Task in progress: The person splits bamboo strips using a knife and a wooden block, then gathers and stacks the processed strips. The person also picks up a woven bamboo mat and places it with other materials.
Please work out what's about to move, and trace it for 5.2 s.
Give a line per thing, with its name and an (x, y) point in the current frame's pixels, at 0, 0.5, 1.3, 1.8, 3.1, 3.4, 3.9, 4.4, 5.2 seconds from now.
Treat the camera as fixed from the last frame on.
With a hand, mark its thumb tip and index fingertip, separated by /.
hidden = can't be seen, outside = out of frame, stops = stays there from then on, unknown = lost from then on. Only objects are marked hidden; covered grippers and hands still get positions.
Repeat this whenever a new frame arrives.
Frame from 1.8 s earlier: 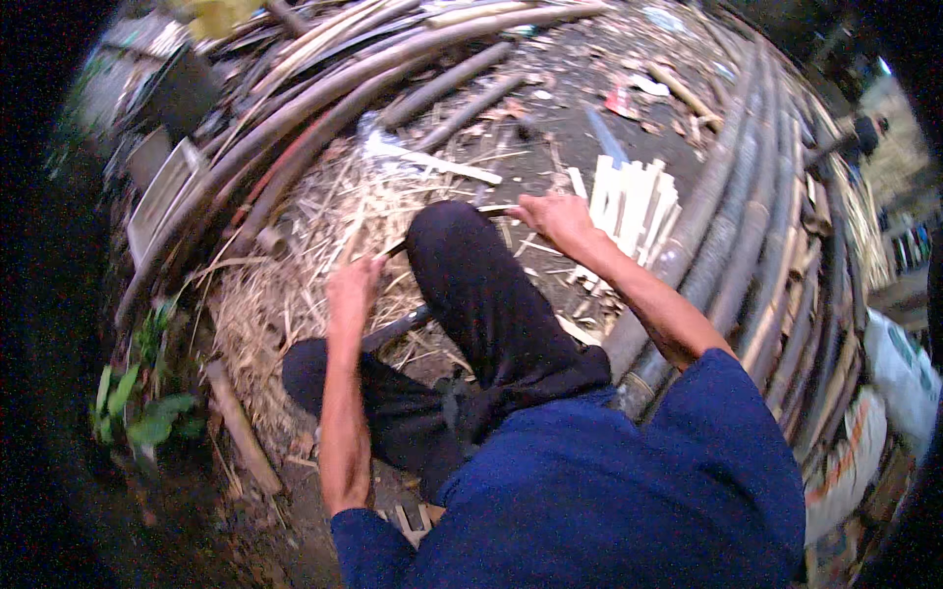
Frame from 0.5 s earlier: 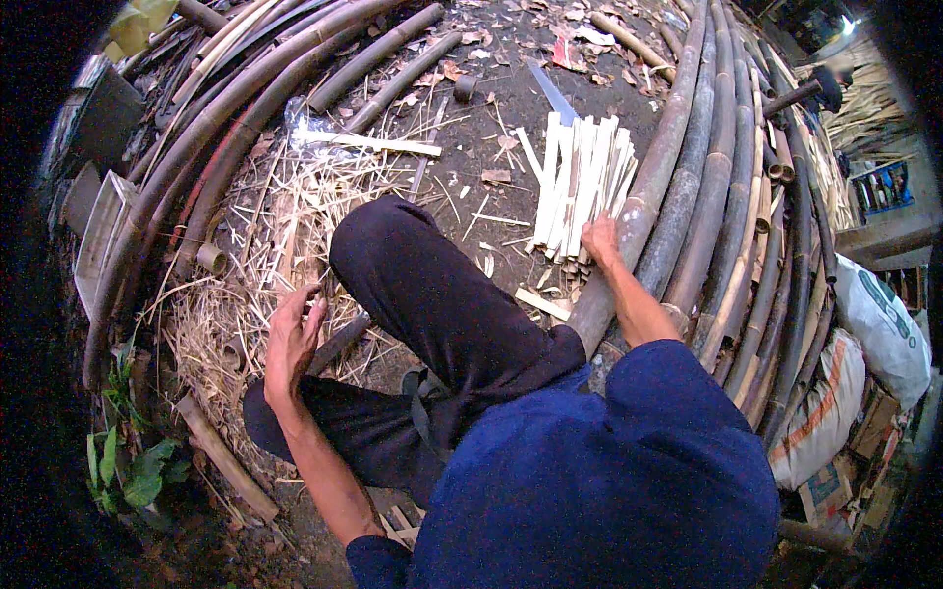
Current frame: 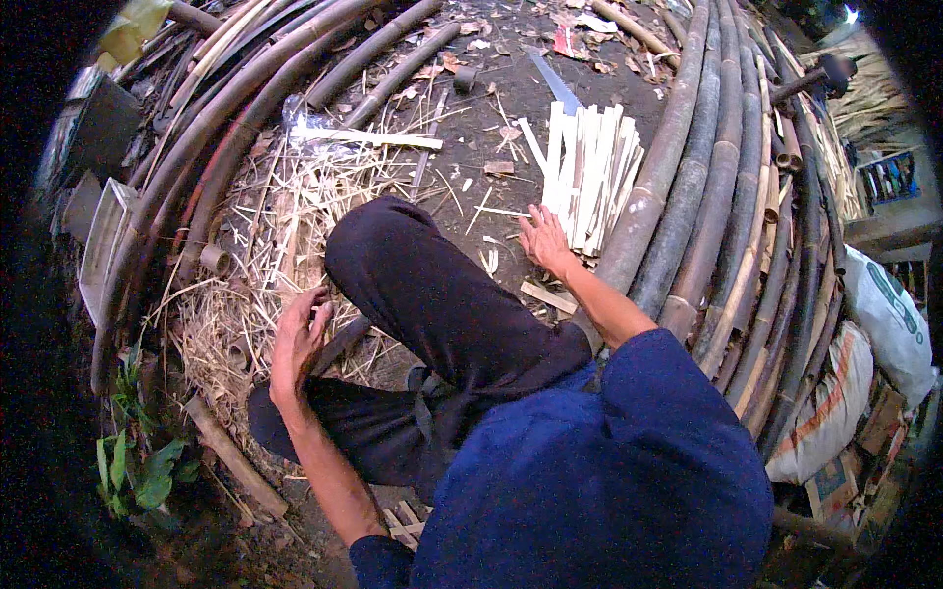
left hand: (328, 305)/(323, 292) (328, 307)/(323, 292) (324, 309)/(322, 292) (323, 309)/(322, 297) (309, 318)/(309, 304) (250, 348)/(252, 337) (341, 437)/(277, 461) (324, 440)/(256, 417) (173, 433)/(198, 430)
right hand: (524, 236)/(527, 215) (547, 217)/(552, 203) (568, 191)/(596, 176) (581, 193)/(608, 184) (379, 180)/(388, 186) (343, 206)/(362, 208) (357, 261)/(350, 254) (373, 274)/(393, 267) (641, 261)/(633, 279)

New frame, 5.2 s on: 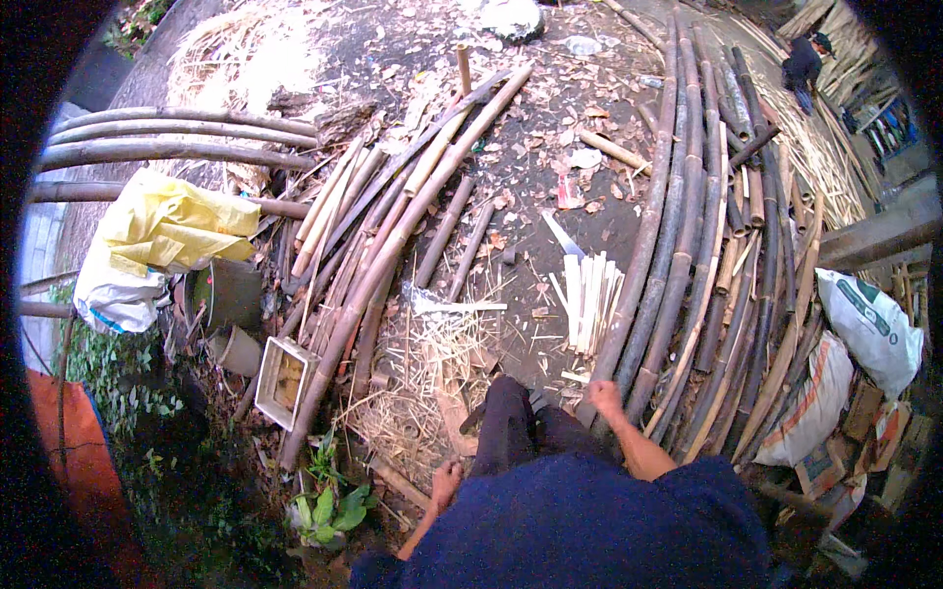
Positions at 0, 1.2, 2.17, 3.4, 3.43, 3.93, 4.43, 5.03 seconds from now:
left hand: (457, 468)/(458, 467) (485, 220)/(485, 230) (513, 54)/(512, 59) outside outside outside outside outside
right hand: (591, 388)/(591, 392) (640, 241)/(643, 251) (646, 95)/(645, 101) outside outside outside outside outside

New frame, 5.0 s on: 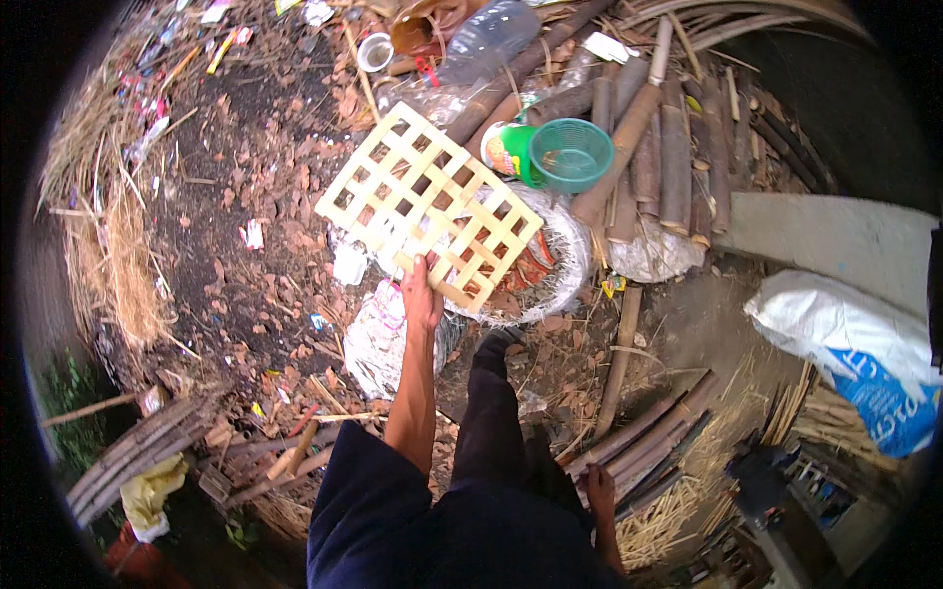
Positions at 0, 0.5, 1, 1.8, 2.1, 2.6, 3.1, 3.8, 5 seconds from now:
woven bamboo lattice mat: (429, 205) (668, 346) (697, 459) (624, 472) (609, 477) (669, 457) (688, 417) (714, 440) (769, 420)
left hand: (417, 258)/(426, 248) (618, 358)/(626, 362) (712, 483)/(711, 486) (568, 379)/(566, 369) (577, 362)/(577, 352) (688, 358)/(682, 359) (744, 354)/(740, 346) (783, 351)/(780, 344) (825, 340)/(822, 337)
right hand: (590, 470)/(587, 467) (641, 446)/(648, 426) (644, 521)/(671, 512) (609, 492)/(609, 486) (613, 488)/(609, 485) (676, 475)/(674, 468) (692, 422)/(688, 420) (723, 448)/(722, 442) (781, 417)/(778, 416)

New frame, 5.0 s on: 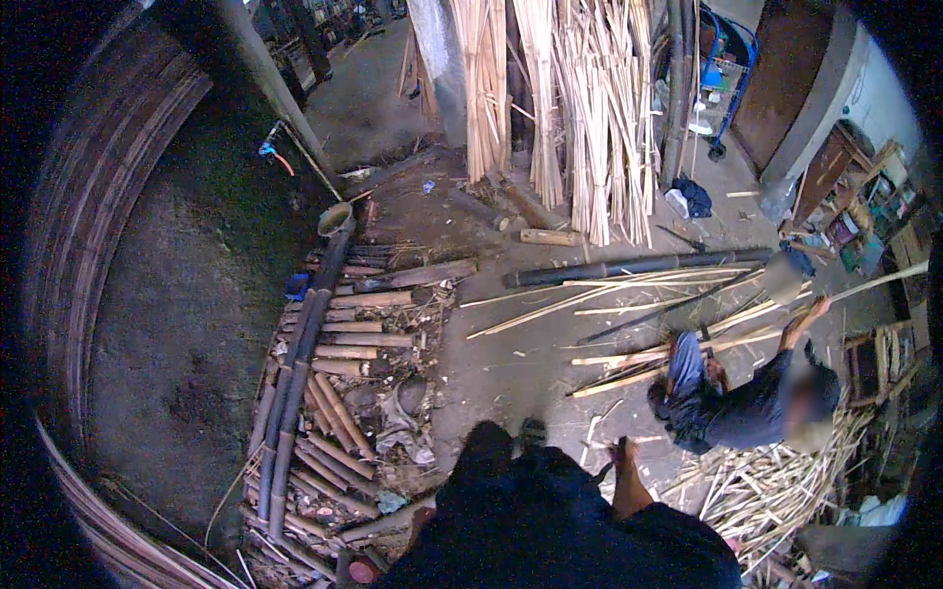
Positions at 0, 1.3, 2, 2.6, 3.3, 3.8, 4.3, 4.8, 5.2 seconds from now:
woven bamboo lattice mat: (631, 440) (571, 231) (549, 211) stops
tied bundle of long bamboo slats: hidden hidden (605, 117) (605, 117) (608, 119) (614, 130) (628, 144) (546, 148) (541, 183)
left hand: (441, 494)/(439, 495) (421, 295)/(421, 302) (429, 199)/(430, 205) (429, 197)/(429, 204) (417, 201)/(416, 209) (435, 173)/(434, 182) (460, 168)/(456, 176) (534, 113)/(546, 125) (524, 155)/(524, 166)
right hand: (620, 441)/(619, 444) (563, 232)/(570, 227) (587, 128)/(591, 131) (576, 106)/(583, 106) (590, 115)/(618, 109) (601, 120)/(620, 118) (616, 137)/(624, 139) (547, 161)/(555, 149) (558, 182)/(540, 185)

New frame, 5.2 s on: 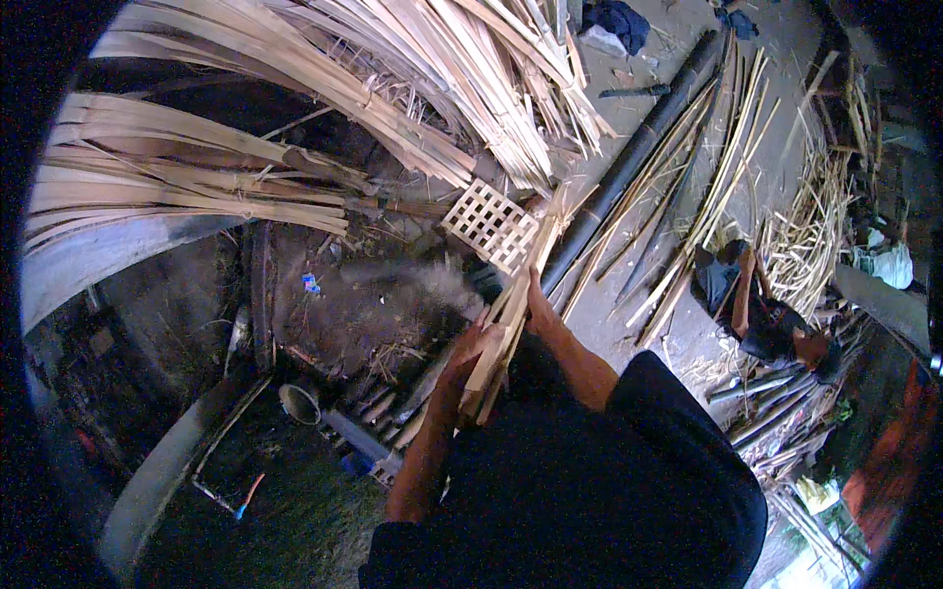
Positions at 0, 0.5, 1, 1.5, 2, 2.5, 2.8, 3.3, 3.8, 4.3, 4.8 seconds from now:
tied bundle of long bamboo slats: (517, 294) (516, 302) (567, 268) (276, 537) (466, 550) (588, 514) (617, 507) (628, 511) (677, 517) (717, 523) (726, 515)
left hand: (493, 327)/(484, 308) (499, 371)/(491, 340) (417, 449)/(402, 432) outside (491, 567)/(453, 569) (598, 524)/(573, 531) (635, 511)/(618, 504) (647, 414)/(645, 405) (635, 438)/(629, 432) (728, 470)/(725, 468) (697, 473)/(695, 472)
right hand: (535, 269)/(506, 282) (519, 280)/(509, 286) (539, 337)/(552, 304) (432, 535)/(400, 533) (469, 509)/(445, 518) (569, 507)/(547, 505) (597, 517)/(589, 519) (598, 527)/(598, 537) (654, 536)/(652, 531) (707, 530)/(706, 531) (717, 521)/(715, 524)

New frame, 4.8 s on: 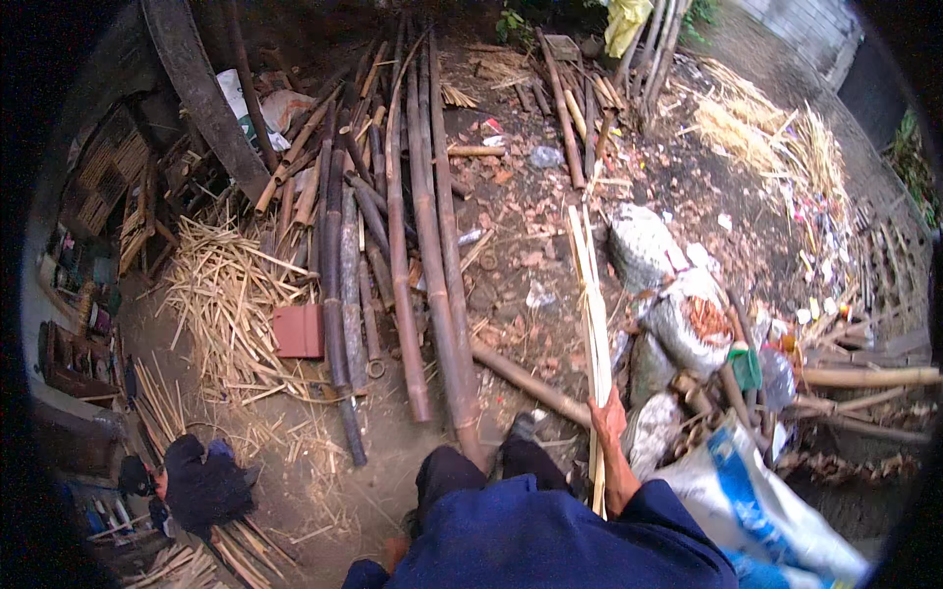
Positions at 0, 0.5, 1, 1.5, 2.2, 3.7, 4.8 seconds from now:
tied bundle of long bamboo slats: (597, 346) (598, 278) (579, 195) (551, 150) (534, 91) outside outside
left hand: (408, 530)/(407, 533) (466, 399)/(464, 403) (476, 212)/(476, 215) (460, 159)/(459, 164) (454, 121)/(453, 124) outside/(477, 1) (482, 1)/(484, 5)
right hand: (591, 400)/(612, 388) (604, 333)/(617, 325) (594, 231)/(606, 229) (566, 167)/(575, 172) (541, 101)/(553, 103) outside outside

